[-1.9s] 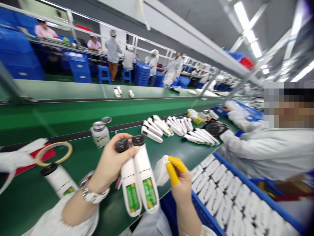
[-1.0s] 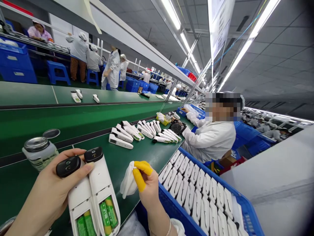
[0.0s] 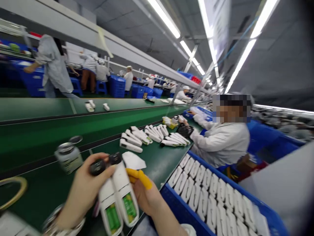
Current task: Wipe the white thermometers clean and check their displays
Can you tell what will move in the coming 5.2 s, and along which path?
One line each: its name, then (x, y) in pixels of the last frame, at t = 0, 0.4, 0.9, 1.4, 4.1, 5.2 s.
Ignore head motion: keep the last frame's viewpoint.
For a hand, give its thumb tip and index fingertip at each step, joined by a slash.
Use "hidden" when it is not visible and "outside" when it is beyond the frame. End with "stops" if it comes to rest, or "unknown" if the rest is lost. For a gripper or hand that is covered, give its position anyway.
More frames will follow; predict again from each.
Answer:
white infrared thermometer: (108, 203) (110, 206) (121, 195) (114, 189) hidden (93, 183)
white infrared thermometer: (123, 191) (124, 192) (135, 188) (128, 183) hidden (113, 180)
right hand: (138, 172)/(125, 170) (115, 200)/(111, 192) (128, 193)/(124, 183) (134, 173)/(122, 173) unknown

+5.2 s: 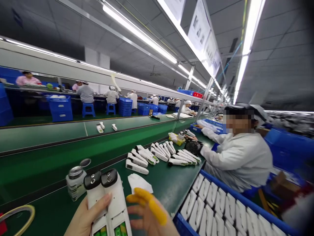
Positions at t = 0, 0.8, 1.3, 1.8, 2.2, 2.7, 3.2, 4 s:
white infrared thermometer: (97, 208) (119, 198) (129, 193) (130, 202) (126, 205) (125, 207) (92, 199) (118, 197)
white infrared thermometer: (116, 206) (143, 196) (156, 191) (146, 197) (143, 198) (144, 199) (156, 181) hidden
white wiping cloth: (140, 183) (140, 183) (140, 183) (140, 183) (140, 183) (140, 183) (140, 183) (140, 192)

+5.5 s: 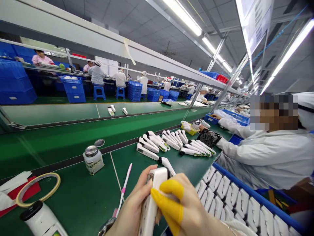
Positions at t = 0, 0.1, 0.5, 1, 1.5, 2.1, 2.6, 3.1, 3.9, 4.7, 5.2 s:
white infrared thermometer: (151, 203) (151, 203) (149, 204) (146, 206) (123, 182) (137, 187) (143, 194) (146, 201) (144, 203) (138, 210) (129, 223)
white infrared thermometer: (168, 165) (168, 165) (168, 165) (168, 165) (169, 166) (165, 189) (160, 192) (161, 195) (160, 199) (156, 202) (146, 209)
left hand: (152, 177)/(155, 166) (152, 177)/(155, 167) (151, 175)/(152, 165) (151, 174)/(151, 163) (122, 156)/(129, 155) (140, 166)/(140, 161) (138, 168)/(147, 165) (138, 167)/(154, 165) (135, 167)/(157, 168) (148, 173)/(125, 146) (144, 173)/(146, 166)
right hand: (167, 195)/(159, 197) (167, 196)/(160, 198) (165, 195)/(159, 200) (155, 227)/(149, 223) (164, 172)/(166, 161) (170, 181)/(162, 176) (161, 200)/(159, 176) (160, 220)/(160, 179) (154, 230)/(164, 181) (148, 232)/(152, 190) unknown

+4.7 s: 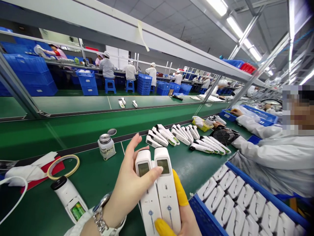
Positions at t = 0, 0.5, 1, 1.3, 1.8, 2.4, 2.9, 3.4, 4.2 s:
white infrared thermometer: (149, 195) (141, 205) (145, 201) (153, 191) (155, 189) (156, 189) (158, 192) (157, 186) (157, 188)
white infrared thermometer: (167, 190) (158, 195) (160, 193) (170, 187) (171, 185) (171, 185) (173, 186) (167, 183) (168, 187)
left hand: (160, 163)/(137, 135) (156, 162)/(158, 156) (142, 150)/(156, 157) (137, 150)/(150, 146) (145, 156)/(172, 161) (146, 156)/(173, 160) (148, 158)/(174, 163) (151, 162)/(155, 157) (151, 161)/(163, 159)

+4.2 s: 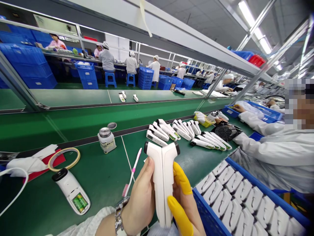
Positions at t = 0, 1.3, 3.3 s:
white infrared thermometer: (158, 182) (154, 175) (146, 185)
white infrared thermometer: (169, 182) (168, 174) (159, 180)
left hand: (151, 155)/(164, 153) (162, 156)/(156, 149) (159, 156)/(158, 146)
right hand: (172, 196)/(175, 167) (168, 176)/(164, 161) (166, 182)/(156, 176)

